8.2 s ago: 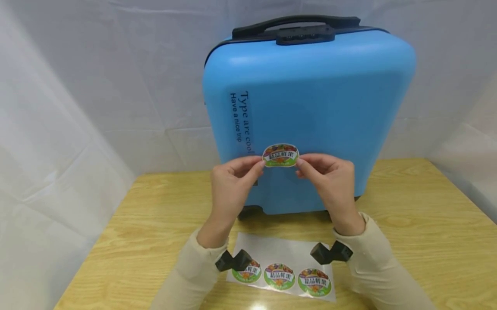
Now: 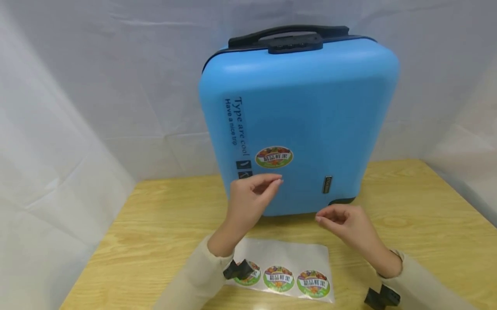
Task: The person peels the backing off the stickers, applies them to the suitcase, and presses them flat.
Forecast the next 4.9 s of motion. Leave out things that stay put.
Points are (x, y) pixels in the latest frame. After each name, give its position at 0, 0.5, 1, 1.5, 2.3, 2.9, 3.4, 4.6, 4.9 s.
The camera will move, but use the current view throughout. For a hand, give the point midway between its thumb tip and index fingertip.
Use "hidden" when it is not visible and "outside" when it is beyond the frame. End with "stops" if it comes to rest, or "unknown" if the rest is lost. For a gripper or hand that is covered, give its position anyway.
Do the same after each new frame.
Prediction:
left hand: (275, 179) (270, 189) (271, 198) (273, 207) (276, 215) (278, 218) (279, 221) (292, 241) (301, 253)
right hand: (307, 217) (315, 234) (314, 255) (316, 268) (313, 258) (314, 255) (313, 255) (311, 259) (317, 260)

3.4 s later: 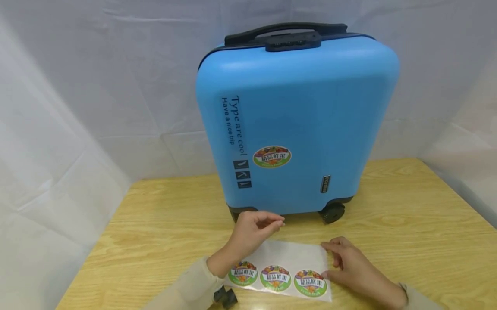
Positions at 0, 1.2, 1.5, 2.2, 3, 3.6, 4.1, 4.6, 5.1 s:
oval fruit sticker: (311, 283) (313, 281) (315, 274) (312, 273) (311, 271) stops
white sticker backing sheet: (278, 269) (281, 267) (282, 263) (278, 260) (277, 255) (278, 252) (279, 250) stops
left hand: (277, 220) (291, 241) (299, 253) (311, 263) (308, 263) (308, 265) (308, 267) (308, 268) (303, 266)

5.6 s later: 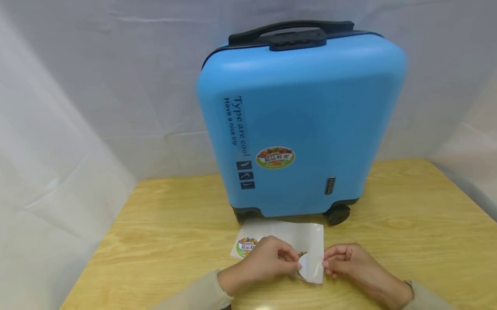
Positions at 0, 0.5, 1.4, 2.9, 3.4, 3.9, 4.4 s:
oval fruit sticker: (308, 266) (300, 264) (293, 259) (284, 239) (292, 236) (297, 234) (293, 231)
white sticker backing sheet: (280, 246) (280, 246) (283, 246) (283, 258) stops
left hand: (293, 263) (287, 260) (277, 251) (264, 234) (274, 231) (278, 230) (283, 232)
right hand: (313, 258) (313, 258) (316, 257) (311, 240) (292, 238) (286, 235) (286, 233)

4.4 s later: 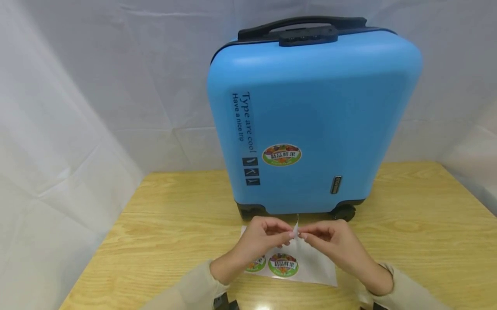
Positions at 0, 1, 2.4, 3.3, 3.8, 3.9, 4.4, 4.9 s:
oval fruit sticker: (297, 229) (303, 224) (299, 222) (293, 208) (288, 200) (288, 199) (284, 190) (282, 185)
left hand: (287, 230) (277, 228) (276, 221) (269, 209) (265, 200) (264, 198) (261, 190) (259, 185)
right hand: (290, 231) (307, 225) (307, 223) (300, 207) (297, 202) (296, 200) (293, 192) (291, 187)

